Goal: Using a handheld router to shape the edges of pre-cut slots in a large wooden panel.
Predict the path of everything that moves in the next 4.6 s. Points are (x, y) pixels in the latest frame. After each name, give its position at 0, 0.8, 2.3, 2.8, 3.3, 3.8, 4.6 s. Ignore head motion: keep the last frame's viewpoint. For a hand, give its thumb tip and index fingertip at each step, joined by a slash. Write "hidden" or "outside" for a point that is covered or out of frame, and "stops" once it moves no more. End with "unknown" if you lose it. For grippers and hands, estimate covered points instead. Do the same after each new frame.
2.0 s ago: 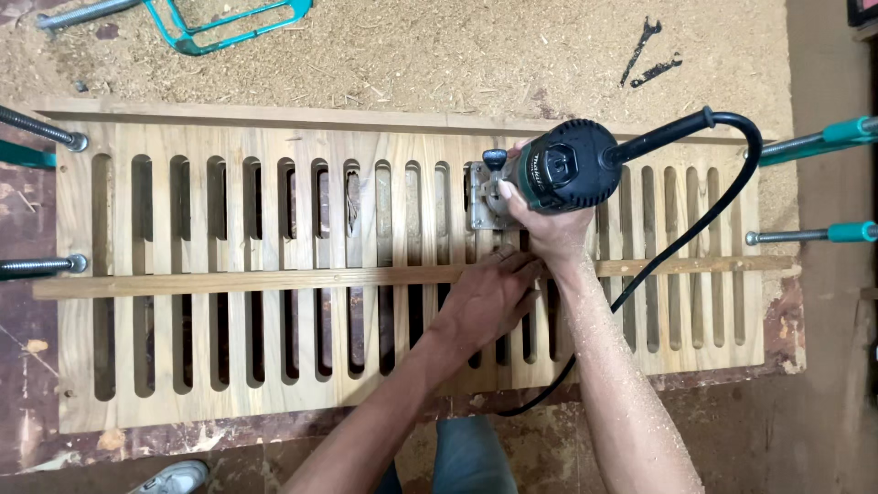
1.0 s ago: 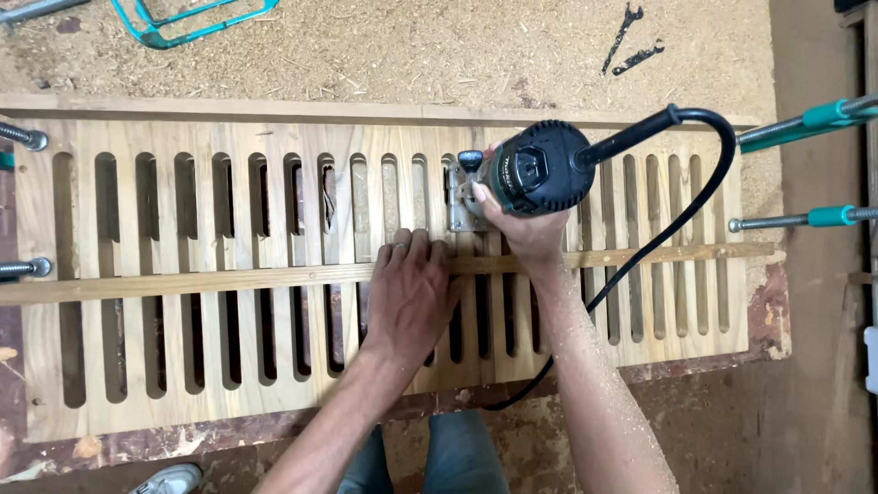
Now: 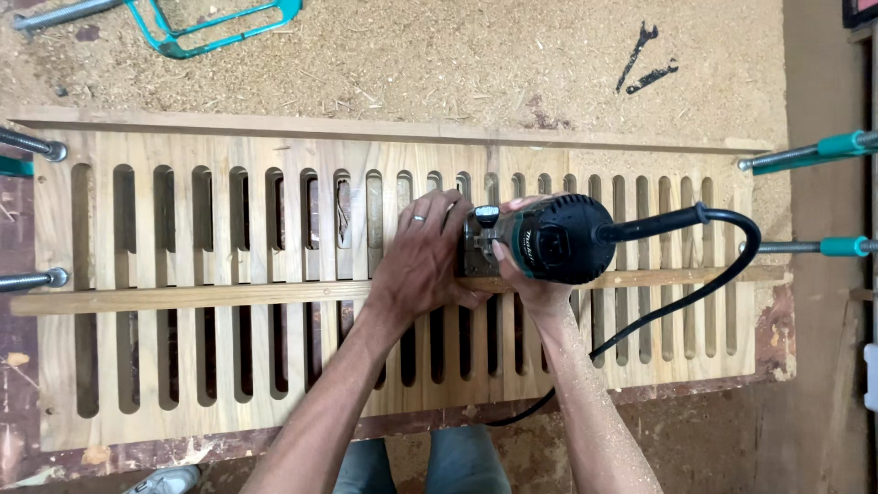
black and teal corded trim router: (546, 240) (539, 173) (545, 208) (548, 233) (551, 198) (554, 142) (550, 204)
left hand: (477, 303)/(469, 210) (493, 303)/(468, 185) (488, 300)/(471, 189) (487, 301)/(469, 206) (500, 302)/(475, 195) (491, 207)/(477, 164) (485, 244)/(475, 219)
right hand: (483, 231)/(515, 206) (462, 177)/(511, 142) (488, 210)/(510, 200) (494, 232)/(518, 210) (499, 195)/(517, 176) (497, 157)/(525, 126) (495, 203)/(518, 195)

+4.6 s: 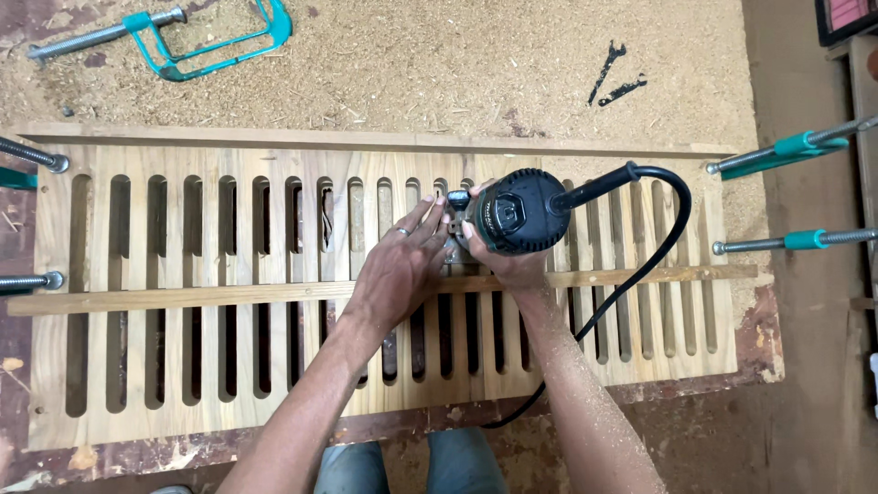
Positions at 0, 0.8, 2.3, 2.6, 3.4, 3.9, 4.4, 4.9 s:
black and teal corded trim router: (510, 214) (506, 208) (497, 149) (488, 127) (515, 127) (524, 138) (545, 208) (544, 199)
left hand: (453, 254)/(445, 232) (445, 262)/(439, 225) (462, 243)/(442, 208) (469, 232)/(449, 203) (496, 223)/(472, 202) (495, 236)/(475, 204) (482, 263)/(472, 224) (480, 253)/(470, 209)
right hand: (456, 215)/(476, 206) (453, 219)/(472, 199) (447, 151)/(452, 141) (448, 132)/(465, 119) (488, 125)/(489, 131) (490, 137)/(496, 115) (489, 210)/(504, 194) (487, 202)/(500, 187)

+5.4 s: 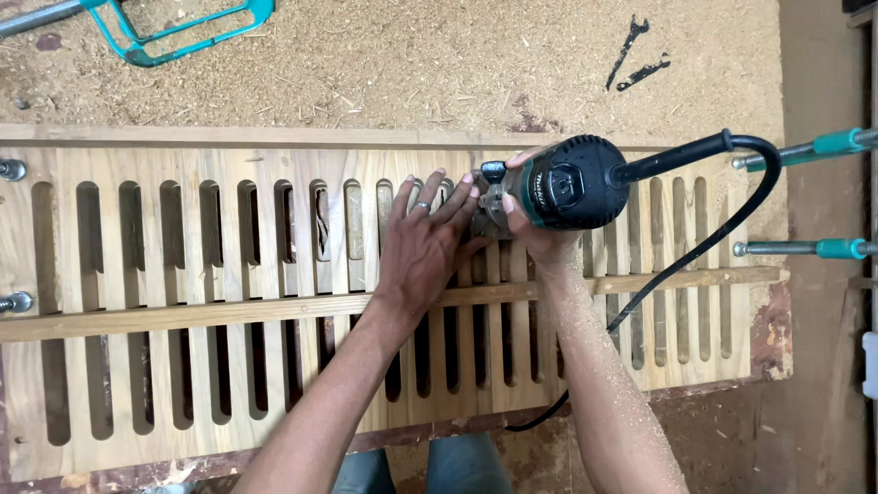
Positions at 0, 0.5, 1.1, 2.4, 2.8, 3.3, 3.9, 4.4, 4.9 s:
black and teal corded trim router: (564, 187) (559, 161) (568, 181) (544, 186) (553, 205) (569, 239) (568, 213) (570, 148) (578, 151)
left hand: (488, 243)/(475, 194) (485, 230)/(473, 179) (521, 301)/(487, 200) (520, 311)/(522, 289) (514, 317)/(480, 210) (504, 308)/(492, 216) (511, 307)/(486, 201) stops
right hand: (502, 189)/(522, 166) (489, 164)/(521, 143) (505, 190)/(531, 166) (488, 215)/(537, 174) (498, 221)/(540, 193) (517, 256)/(536, 236) (508, 219)/(530, 196) (508, 160)/(550, 126) (517, 161)/(561, 127)

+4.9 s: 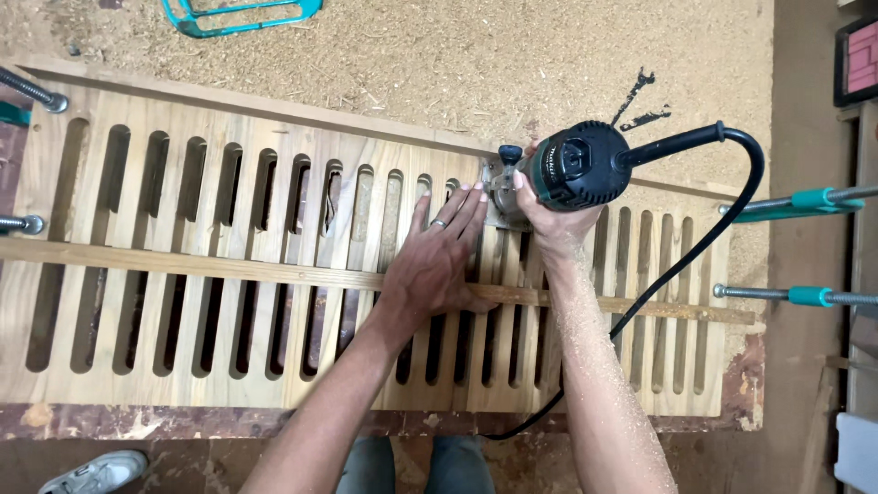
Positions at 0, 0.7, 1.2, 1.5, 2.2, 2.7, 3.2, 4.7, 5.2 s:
black and teal corded trim router: (568, 170) (561, 249) (551, 251) (557, 204) (558, 170) (551, 206) (559, 191) (572, 150) (582, 153)
left hand: (487, 313)/(483, 204) (485, 320)/(484, 217) (492, 319)/(482, 221) (498, 317)/(488, 259) (447, 311)/(444, 251) (472, 307)/(477, 211) (504, 259)/(487, 205) (535, 250)/(511, 214) (543, 246)/(522, 213)
right hand: (512, 170)/(555, 144) (505, 241)/(536, 220) (504, 243)/(541, 221) (488, 203)/(521, 189) (485, 167)/(558, 144) (507, 214)/(573, 194) (501, 176)/(576, 166) (541, 139)/(554, 127) (551, 138)/(549, 143)

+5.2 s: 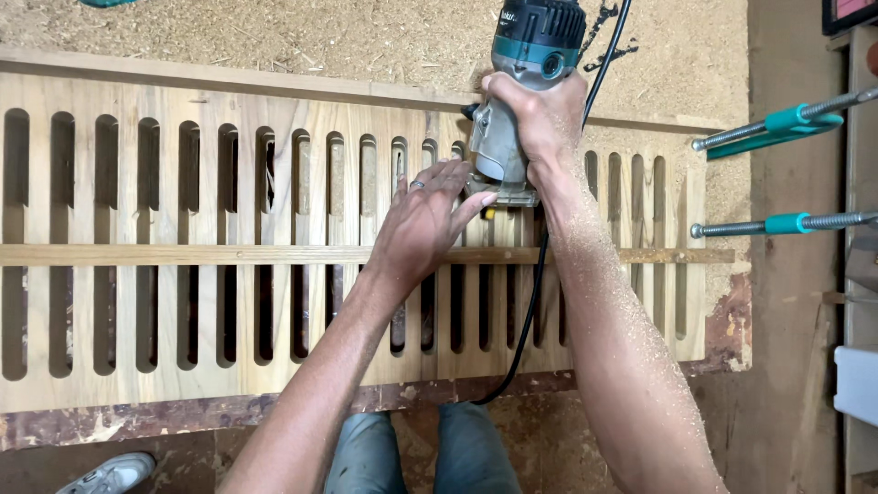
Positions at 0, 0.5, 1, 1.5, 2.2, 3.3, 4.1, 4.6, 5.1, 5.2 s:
black and teal corded trim router: (524, 91) (544, 132) (548, 174) (545, 155) (542, 166) (546, 116) (551, 137) (546, 179) (551, 133) (549, 134)
left hand: (492, 198)/(473, 166) (490, 228)/(467, 175) (473, 235)/(466, 183) (465, 216)/(462, 167) (459, 150)/(496, 129) (458, 188)/(457, 140) (493, 263)/(471, 161) (499, 261)/(462, 197) (466, 270)/(485, 253) (445, 273)/(448, 256)
right hand: (488, 77)/(488, 82) (481, 133)/(514, 99) (492, 172)/(522, 151) (474, 153)/(508, 134) (480, 162)/(511, 137) (488, 121)/(524, 94) (490, 138)/(533, 104) (483, 183)/(515, 152) (488, 140)/(530, 109) (485, 142)/(526, 111)

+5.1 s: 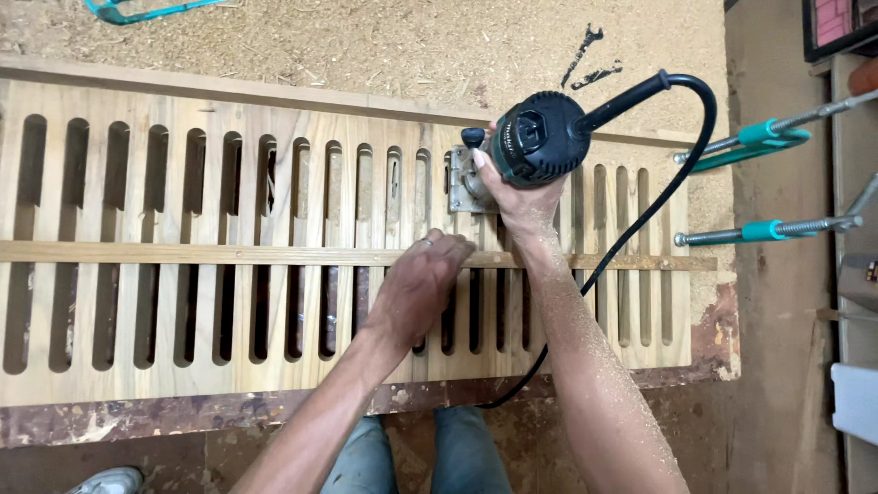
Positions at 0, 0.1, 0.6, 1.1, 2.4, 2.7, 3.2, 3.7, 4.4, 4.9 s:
black and teal corded trim router: (530, 145) (527, 146) (526, 165) (527, 203) (520, 125) (526, 122) (529, 159) (527, 199) (523, 158) (524, 118)
left hand: (452, 275)/(470, 260) (432, 279)/(435, 262) (458, 278)/(456, 223) (458, 277)/(454, 185) (474, 279)/(444, 171) (468, 276)/(453, 180) (470, 272)/(453, 173) stops
right hand: (471, 151)/(509, 123) (469, 154)/(506, 125) (464, 166)/(506, 137) (467, 200)/(488, 181) (470, 138)/(526, 110) (461, 145)/(517, 98) (470, 166)/(512, 132) (467, 197)/(494, 181) (479, 163)/(536, 137) (469, 133)/(529, 90)

